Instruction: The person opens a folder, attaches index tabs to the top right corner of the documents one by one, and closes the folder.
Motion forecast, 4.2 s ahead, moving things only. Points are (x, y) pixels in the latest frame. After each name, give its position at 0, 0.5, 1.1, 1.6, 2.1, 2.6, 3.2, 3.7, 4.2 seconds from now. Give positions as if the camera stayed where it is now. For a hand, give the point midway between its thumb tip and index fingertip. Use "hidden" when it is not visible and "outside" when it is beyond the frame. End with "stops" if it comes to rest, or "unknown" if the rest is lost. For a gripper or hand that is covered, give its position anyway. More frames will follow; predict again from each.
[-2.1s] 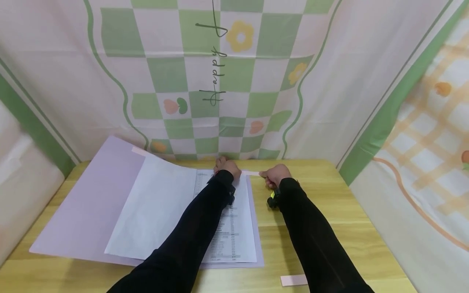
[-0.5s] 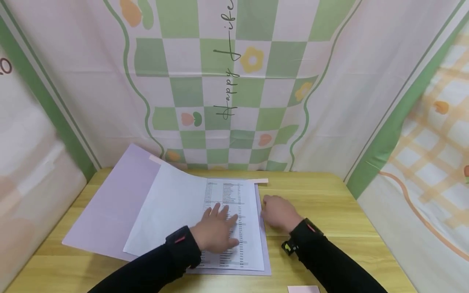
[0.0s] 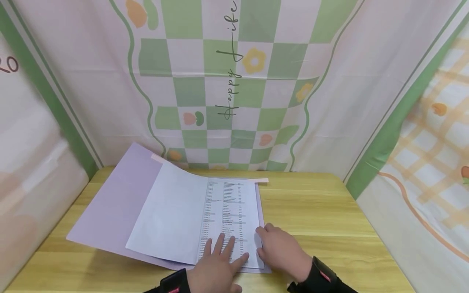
printed white page: (232, 220) (232, 220) (230, 220) (229, 220) (226, 219) (226, 220) (223, 216) (227, 212) (229, 211)
left hand: (255, 277) (253, 283) (250, 282) (245, 274) (245, 275) (245, 272) (241, 246) (245, 245) (259, 247)
right hand: (266, 243) (271, 264) (271, 264) (270, 261) (257, 260) (253, 264) (247, 258) (249, 244) (248, 240)

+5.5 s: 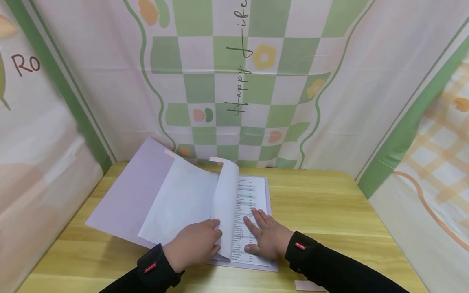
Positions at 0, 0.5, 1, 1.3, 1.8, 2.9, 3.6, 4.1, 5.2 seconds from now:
printed white page: (226, 208) (213, 208) (201, 207) (196, 207) (189, 206) (184, 195) (182, 209) stops
pink index tab: (218, 160) (202, 162) (183, 161) (179, 159) (173, 155) (165, 158) stops
left hand: (227, 246) (208, 246) (191, 244) (185, 241) (174, 237) (204, 226) (220, 249) (221, 265) (223, 268)

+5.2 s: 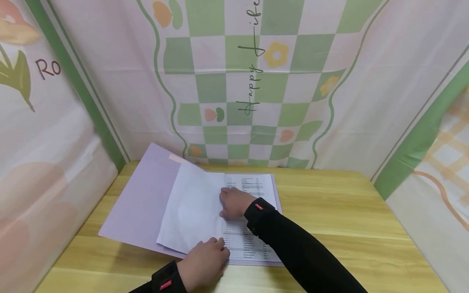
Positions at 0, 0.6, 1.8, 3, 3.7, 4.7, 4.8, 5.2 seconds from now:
pad of pink index tabs: (323, 290) (323, 290) (323, 290) (323, 290) (323, 290) outside outside outside
left hand: (234, 266) (232, 269) (232, 265) (237, 264) (237, 264) (243, 224) unknown
right hand: (228, 206) (227, 198) (230, 229) (291, 231) (322, 289) outside outside outside

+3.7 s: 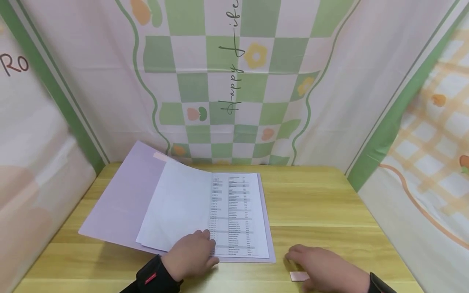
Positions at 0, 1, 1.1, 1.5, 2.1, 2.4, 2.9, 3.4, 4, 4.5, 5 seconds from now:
pad of pink index tabs: (300, 276) (301, 280) (302, 283) (296, 280) (270, 262) (256, 247) (243, 230) (241, 230) (246, 231) (247, 236) (243, 237)
left hand: (222, 260) (226, 220) unknown
right hand: (302, 278) (314, 287) (315, 289) (304, 285) (275, 266) (262, 253) (252, 237) (249, 235) (251, 232) (253, 240) (254, 242)

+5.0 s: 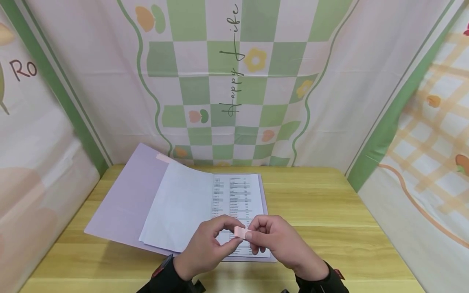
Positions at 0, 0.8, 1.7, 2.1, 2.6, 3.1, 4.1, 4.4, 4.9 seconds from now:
pad of pink index tabs: (243, 233) (242, 232) (239, 229) (252, 230) (280, 243) (299, 255) (299, 258) (292, 257) (292, 257)
pink index tab: hidden (244, 232) (255, 228) (268, 216) (268, 194) (265, 190) (265, 191) (266, 189) (268, 177)
left hand: (251, 235) (248, 235) (243, 226) (259, 231) (281, 250) (301, 259) (298, 267) (290, 250) (258, 183)
right hand: (255, 240) (257, 238) (268, 233) (282, 220) (281, 198) (280, 195) (280, 196) (280, 193) (282, 180)

